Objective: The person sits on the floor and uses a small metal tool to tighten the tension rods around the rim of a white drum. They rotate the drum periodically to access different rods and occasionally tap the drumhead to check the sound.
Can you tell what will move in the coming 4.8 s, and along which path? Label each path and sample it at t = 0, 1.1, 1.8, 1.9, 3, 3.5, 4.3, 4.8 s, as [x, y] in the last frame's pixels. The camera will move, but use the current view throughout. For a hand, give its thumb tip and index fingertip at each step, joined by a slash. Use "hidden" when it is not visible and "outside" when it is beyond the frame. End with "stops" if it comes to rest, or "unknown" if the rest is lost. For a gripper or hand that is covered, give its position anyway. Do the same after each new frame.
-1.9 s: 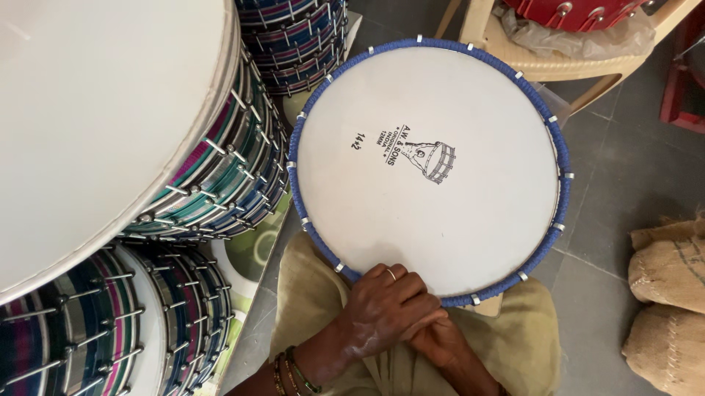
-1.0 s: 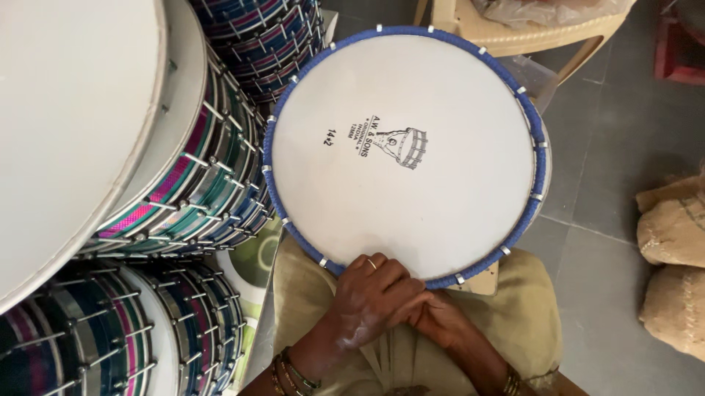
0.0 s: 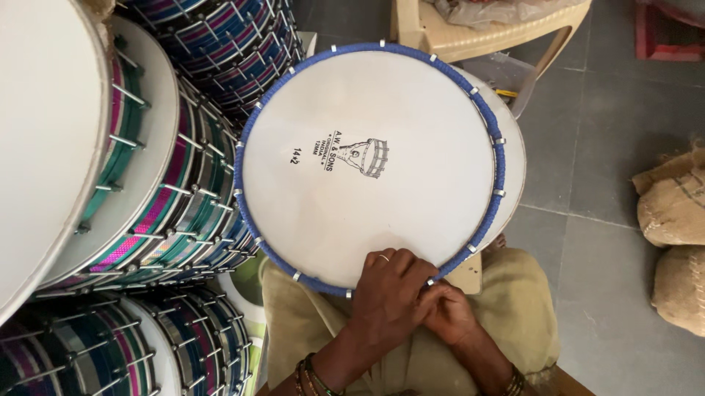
left hand: [440, 290]/[433, 275] [439, 285]/[433, 272] [398, 304]/[381, 294] [403, 299]/[388, 287] [436, 293]/[430, 284] [432, 291]/[426, 284] [433, 299]/[418, 295] [411, 307]/[400, 293]
right hand: [436, 283]/[424, 279] [434, 279]/[431, 288] [433, 288]/[424, 282] [439, 288]/[424, 289] [427, 291]/[419, 293] [428, 291]/[428, 298] [450, 269]/[444, 271] [415, 293]/[405, 288]

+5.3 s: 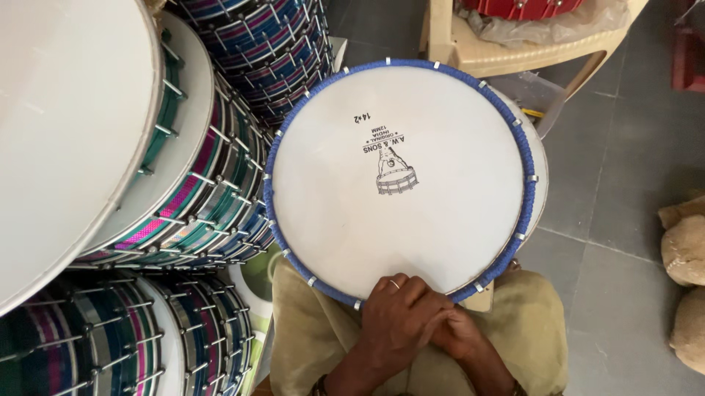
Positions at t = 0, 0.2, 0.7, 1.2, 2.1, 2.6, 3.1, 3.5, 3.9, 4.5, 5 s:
left hand: [447, 312]/[445, 306] [447, 310]/[447, 305] [437, 320]/[428, 308] [438, 321]/[429, 309] [406, 338]/[399, 313] [445, 321]/[431, 310] [448, 330]/[427, 317] [449, 327]/[425, 316] [449, 328]/[425, 317] [449, 326]/[425, 317] [448, 325]/[439, 304]
right hand: [436, 303]/[423, 298] [436, 299]/[422, 297] [433, 305]/[424, 309] [433, 306]/[433, 313] [464, 306]/[454, 310] [444, 312]/[434, 316] [455, 317]/[441, 316] [457, 315]/[441, 314] stops

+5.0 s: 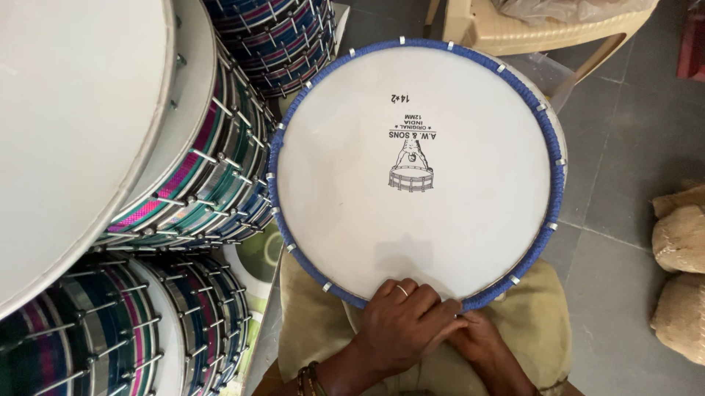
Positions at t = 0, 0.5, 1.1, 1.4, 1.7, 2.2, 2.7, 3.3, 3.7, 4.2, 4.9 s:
white drum with blue rim: [416, 177] [410, 177] [399, 176] [405, 179] [405, 178] [407, 176] [398, 175] [398, 177] [409, 176] stops
left hand: [461, 326]/[453, 304] [440, 324]/[431, 311] [451, 324]/[442, 306] [451, 325]/[436, 310] [453, 325]/[436, 309] [453, 324]/[438, 306] [413, 328]/[407, 311] [456, 322]/[459, 305] [461, 319]/[464, 304] [456, 315]/[463, 301] [459, 320]/[466, 292]
right hand: [456, 301]/[442, 300] [441, 300]/[434, 293] [437, 304]/[428, 303] [438, 303]/[430, 305] [440, 304]/[428, 302] [443, 299]/[429, 298] [454, 294]/[445, 292] [446, 297]/[430, 294] [455, 303]/[444, 305] [454, 303]/[445, 302] [445, 300]/[431, 296]

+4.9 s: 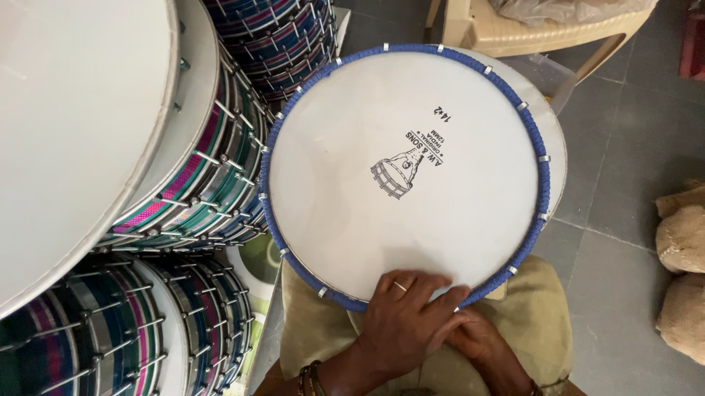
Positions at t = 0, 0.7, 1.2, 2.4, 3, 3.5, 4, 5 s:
white drum with blue rim: [404, 180] [426, 178] [422, 172] [427, 176] [431, 174] [427, 175] [425, 175] [420, 165]
left hand: [456, 319]/[462, 292] [420, 319]/[408, 301] [464, 320]/[460, 297] [437, 319]/[426, 303] [455, 312]/[456, 285] [454, 314]/[452, 286] [451, 315]/[452, 288] [446, 309]/[457, 287]
right hand: [447, 302]/[433, 298] [421, 317]/[413, 310] [457, 306]/[442, 301] [429, 306]/[422, 306] [437, 304]/[428, 295] [432, 305]/[424, 296] [432, 304]/[421, 297] [447, 291]/[440, 306]

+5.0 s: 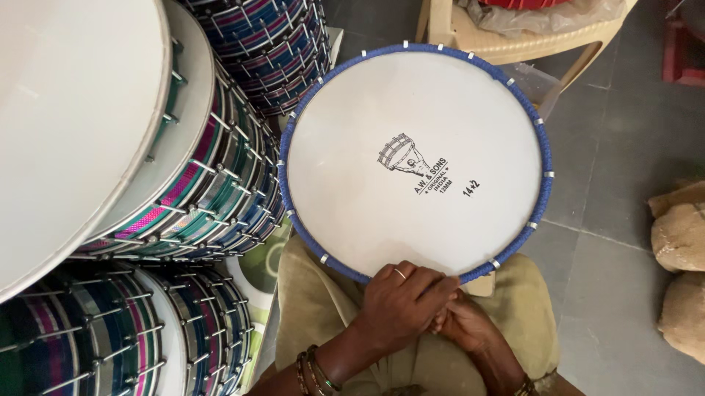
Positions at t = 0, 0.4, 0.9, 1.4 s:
left hand: [444, 300]/[454, 279] [449, 296]/[447, 282] [447, 303]/[446, 282] [300, 176]/[265, 154]
right hand: [447, 291]/[440, 305] [436, 292]/[433, 297] [442, 294]/[436, 286] [532, 252]/[528, 234]

